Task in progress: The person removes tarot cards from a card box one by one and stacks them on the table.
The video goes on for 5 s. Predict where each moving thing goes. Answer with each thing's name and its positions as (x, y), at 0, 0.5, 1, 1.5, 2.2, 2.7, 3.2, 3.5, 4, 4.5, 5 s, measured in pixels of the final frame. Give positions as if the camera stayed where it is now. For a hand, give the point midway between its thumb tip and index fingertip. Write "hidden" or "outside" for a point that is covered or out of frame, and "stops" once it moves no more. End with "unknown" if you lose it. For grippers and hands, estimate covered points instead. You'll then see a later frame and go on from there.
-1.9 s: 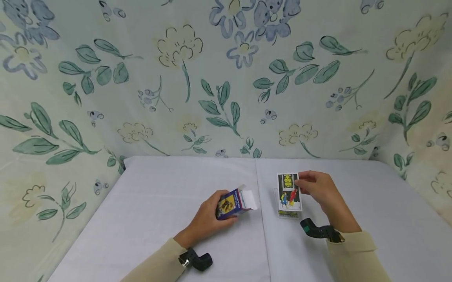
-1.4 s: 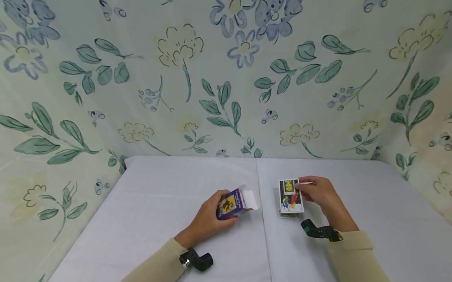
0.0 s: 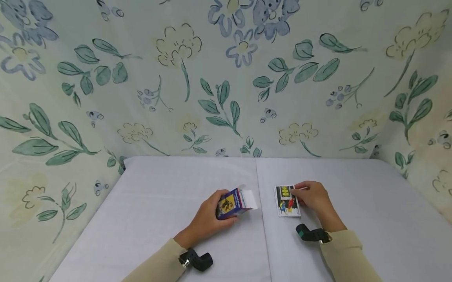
right hand: (299, 191) (299, 192) (299, 193) (298, 193) (298, 192) (298, 192) (293, 186) (286, 183) (270, 185) (255, 190) (249, 197)

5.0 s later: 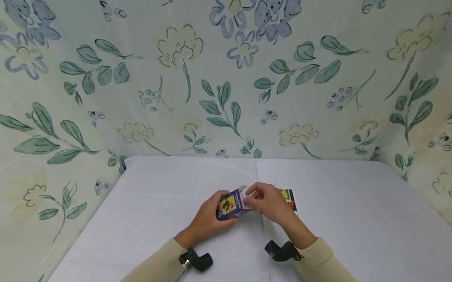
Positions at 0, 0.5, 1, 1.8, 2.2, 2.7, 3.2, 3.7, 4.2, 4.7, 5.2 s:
tarot card with man and coin bush: hidden hidden (245, 197) (248, 198) (249, 196) (254, 195) (259, 191) (264, 189) (279, 195) (281, 194) (284, 192)
right hand: (249, 198) (249, 200) (249, 200) (256, 195) (261, 191) (269, 186) (278, 180) (283, 177) (288, 175) (290, 176) (292, 177)

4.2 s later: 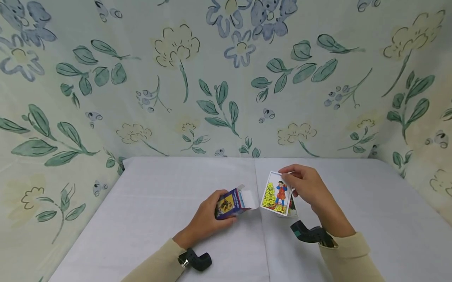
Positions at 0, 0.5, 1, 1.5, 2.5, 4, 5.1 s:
tarot card with man and coin bush: (277, 193) (279, 193) (282, 191) (293, 192) (288, 188) (285, 199) (285, 201)
right hand: (286, 174) (288, 174) (290, 176) (296, 178) (301, 177) (294, 190) (294, 194)

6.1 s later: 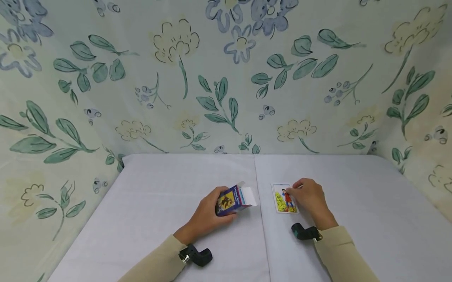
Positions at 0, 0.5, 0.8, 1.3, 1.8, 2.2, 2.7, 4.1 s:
right hand: (296, 191) (295, 192) (295, 192) (295, 191) (291, 186) (273, 182) (256, 189) (247, 195)

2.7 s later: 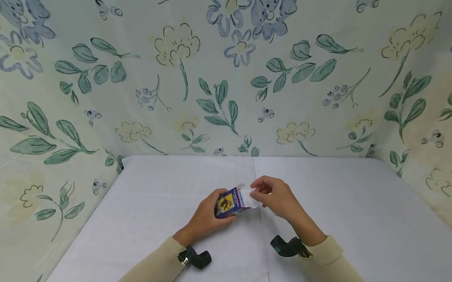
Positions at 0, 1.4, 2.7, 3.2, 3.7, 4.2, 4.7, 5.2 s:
tarot card with red-hatted juggler: hidden (244, 194) (244, 197) (247, 196) (251, 193) (263, 188) (270, 186) (278, 186)
right hand: (255, 191) (246, 197) (251, 193) (256, 191) (267, 184) (282, 178) (288, 175) (291, 174)

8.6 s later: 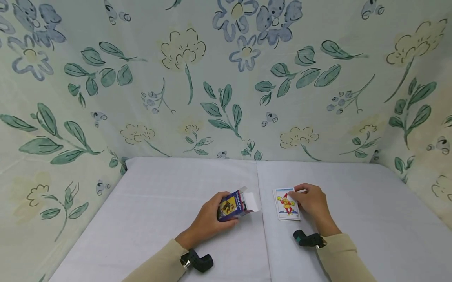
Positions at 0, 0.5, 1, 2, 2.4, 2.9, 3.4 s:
right hand: (297, 193) (297, 194) (297, 195) (297, 198) (297, 198) (287, 187) (270, 190)

